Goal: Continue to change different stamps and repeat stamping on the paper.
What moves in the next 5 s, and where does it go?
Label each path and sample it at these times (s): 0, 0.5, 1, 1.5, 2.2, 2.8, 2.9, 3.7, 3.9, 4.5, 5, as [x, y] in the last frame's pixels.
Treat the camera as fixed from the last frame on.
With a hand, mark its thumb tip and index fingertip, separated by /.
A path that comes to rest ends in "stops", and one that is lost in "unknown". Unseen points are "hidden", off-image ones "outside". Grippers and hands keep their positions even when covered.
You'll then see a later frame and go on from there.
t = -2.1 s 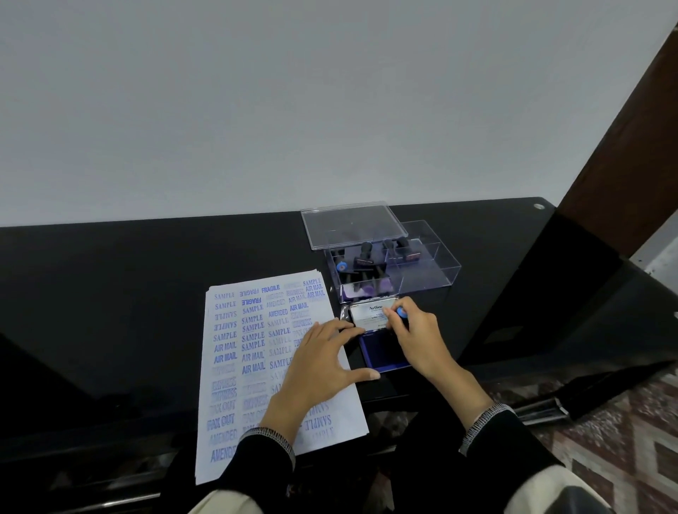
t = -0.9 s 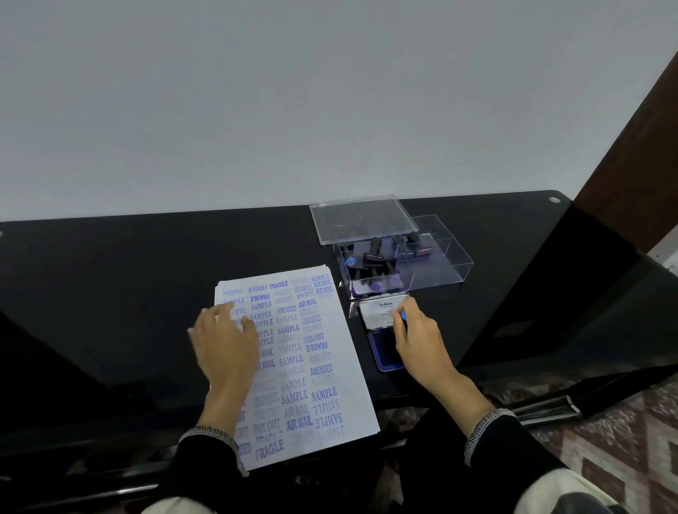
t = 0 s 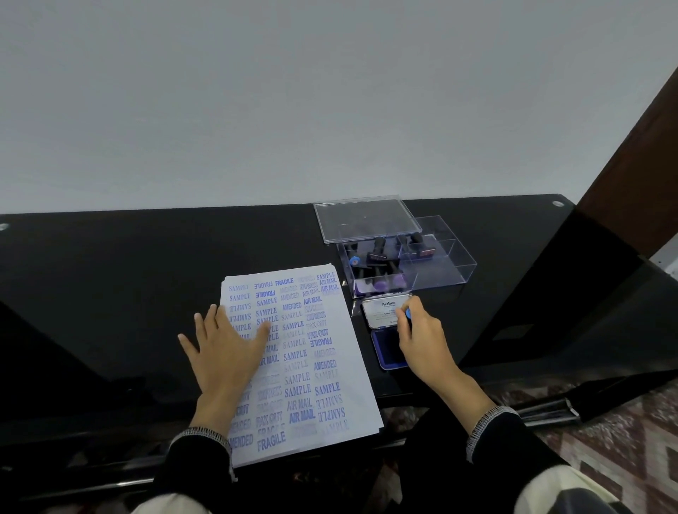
black rubber stamp with blue top: [405, 322] [406, 322] [405, 322] [406, 321] [405, 323] [407, 321] [407, 325] [333, 282] [337, 276] [333, 285] [333, 288]
left hand: [268, 320]/[217, 304] [328, 340]/[302, 304] [328, 342]/[302, 302] [328, 342]/[302, 303] [269, 315]/[252, 297] [253, 322]/[240, 303] stops
right hand: [399, 312]/[401, 319] [398, 312]/[400, 319] [398, 312]/[401, 320] [399, 311]/[402, 319] [398, 314]/[401, 322] [399, 312]/[401, 321] [402, 317]/[402, 326] [334, 275]/[329, 274] [332, 269]/[333, 260] [327, 279]/[328, 272] [325, 284]/[325, 273]

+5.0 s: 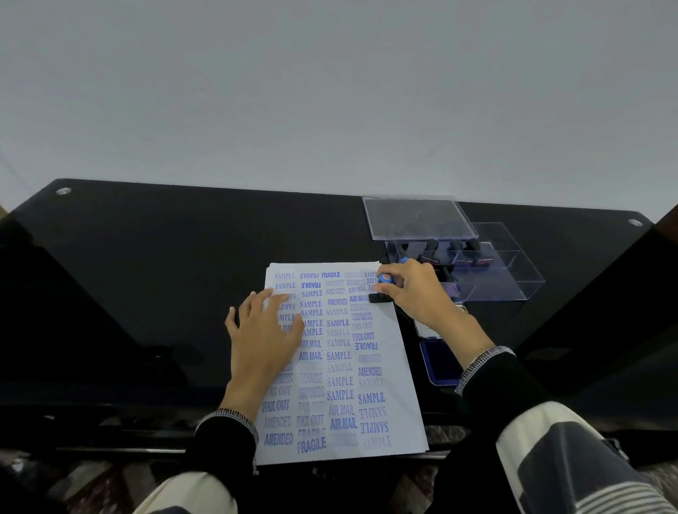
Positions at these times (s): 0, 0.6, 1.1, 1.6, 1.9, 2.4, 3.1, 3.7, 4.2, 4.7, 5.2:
black rubber stamp with blue top: [382, 289] [382, 291] [382, 292] [382, 288] [382, 292] [382, 291] [382, 291] [382, 291] [381, 290] [382, 290] [418, 264]
right hand: [375, 284]/[375, 272] [377, 284]/[380, 270] [376, 283]/[380, 276] [377, 276]/[378, 271] [381, 282]/[383, 274] [381, 280]/[382, 267] [382, 281]/[381, 270] [383, 284]/[382, 273] [382, 280]/[380, 272] [380, 281]/[380, 271] [416, 257]/[415, 247]

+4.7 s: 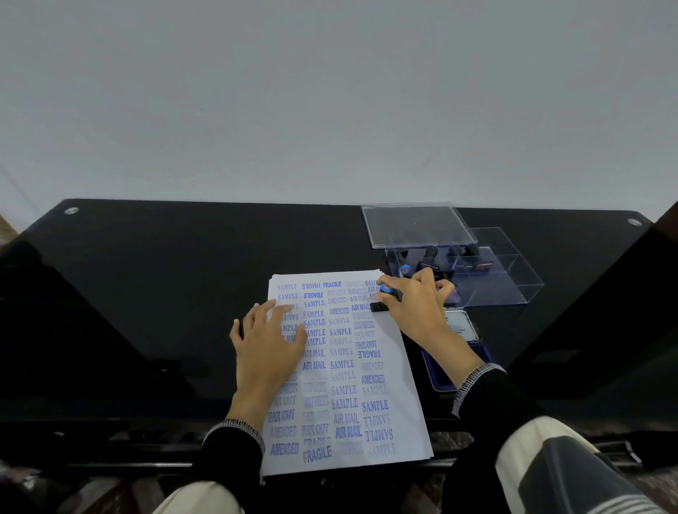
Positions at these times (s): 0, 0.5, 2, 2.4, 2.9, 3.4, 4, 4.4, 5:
black rubber stamp with blue top: [382, 298] [417, 271] [461, 340] [456, 343] [451, 348] [452, 341] [458, 348] [457, 351] [459, 344]
left hand: [301, 323]/[289, 305] [301, 324]/[289, 305] [442, 387]/[423, 334] stops
right hand: [380, 288]/[380, 279] [415, 264]/[413, 255] [454, 329]/[454, 338] [450, 338]/[452, 341] [446, 344]/[449, 347] [447, 332]/[452, 339] [451, 339]/[452, 344] [449, 345]/[451, 349] [452, 336]/[453, 340]

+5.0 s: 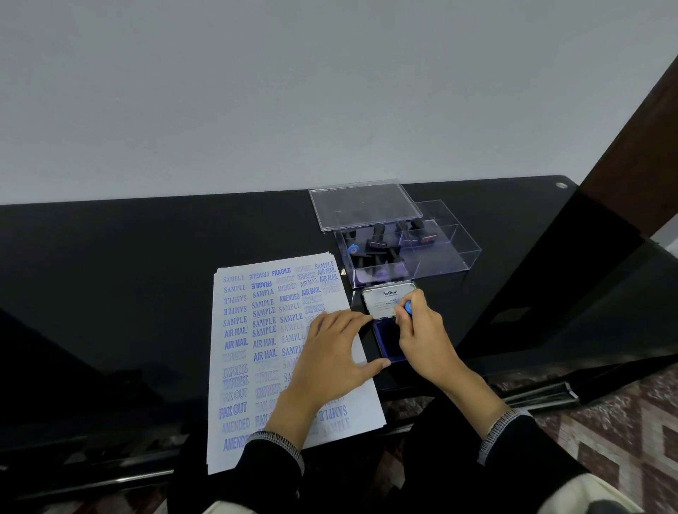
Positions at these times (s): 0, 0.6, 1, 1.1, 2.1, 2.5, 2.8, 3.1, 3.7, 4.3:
black rubber stamp with blue top: [405, 316] [401, 315] [397, 303] [398, 307] [401, 312] [404, 316] [405, 316] [402, 309] [337, 277] [335, 284]
left hand: [390, 357]/[372, 311] [390, 357]/[372, 310] [390, 356]/[372, 311] [390, 356]/[372, 310] [274, 298]/[278, 284] [245, 319]/[241, 303] [256, 321]/[244, 303] [270, 313]/[261, 293] [312, 309]/[314, 293] [310, 311]/[320, 292]
right hand: [398, 308]/[398, 313] [394, 307]/[397, 313] [390, 298]/[395, 303] [391, 300]/[395, 307] [396, 305]/[397, 312] [400, 314]/[400, 319] [401, 314]/[398, 318] [395, 305]/[396, 312] [334, 269]/[330, 261] [329, 276]/[328, 267]

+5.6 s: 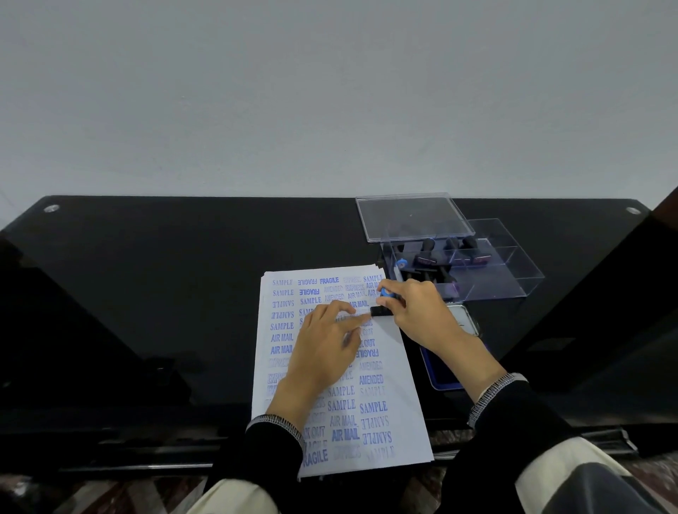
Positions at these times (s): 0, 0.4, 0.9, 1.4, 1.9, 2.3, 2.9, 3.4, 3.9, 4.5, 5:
left hand: [357, 325]/[367, 309] [333, 317]/[340, 306] [278, 314]/[278, 300] [279, 316]/[278, 301] [280, 316]/[279, 299] [280, 317]/[280, 301] [281, 315]/[281, 300] [281, 315]/[281, 300] [292, 310]/[262, 299] [295, 313]/[265, 295] [295, 313]/[265, 294]
right hand: [379, 294]/[380, 290] [384, 295]/[383, 293] [385, 302]/[379, 292] [387, 293]/[381, 285] [387, 301]/[379, 290] [388, 298]/[381, 291] [391, 302]/[379, 291] [388, 301]/[378, 287] stops

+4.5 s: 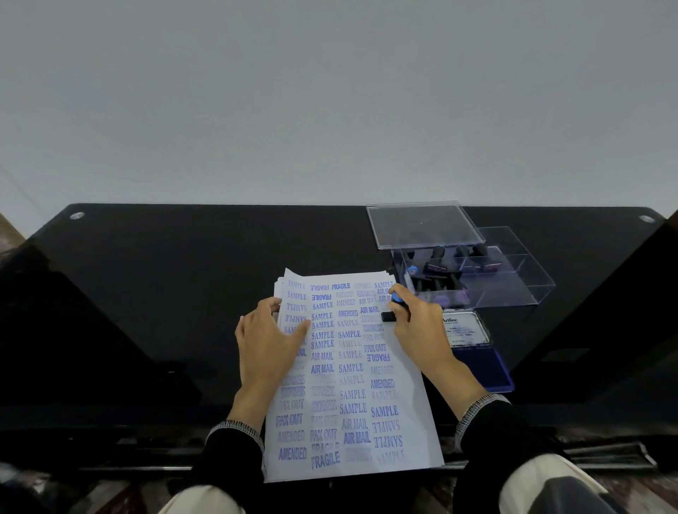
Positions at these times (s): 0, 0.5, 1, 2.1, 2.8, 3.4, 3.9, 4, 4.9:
black rubber stamp with blue top: [393, 307] [393, 307] [394, 310] [393, 309] [392, 309] [435, 289] [446, 295] [446, 287] [444, 244]
left hand: [308, 318]/[279, 300] [308, 317]/[279, 299] [307, 317]/[280, 299] [308, 318]/[280, 298] [309, 318]/[280, 298] [309, 318]/[280, 299] [309, 318]/[278, 297] [309, 319]/[277, 296] [362, 313]/[364, 308]
right hand: [399, 305]/[390, 297] [399, 303]/[389, 293] [398, 309]/[389, 295] [398, 308]/[388, 290] [398, 309]/[389, 288] [436, 287]/[435, 269] [450, 293]/[452, 277] [451, 284]/[450, 267] [450, 249]/[444, 238]

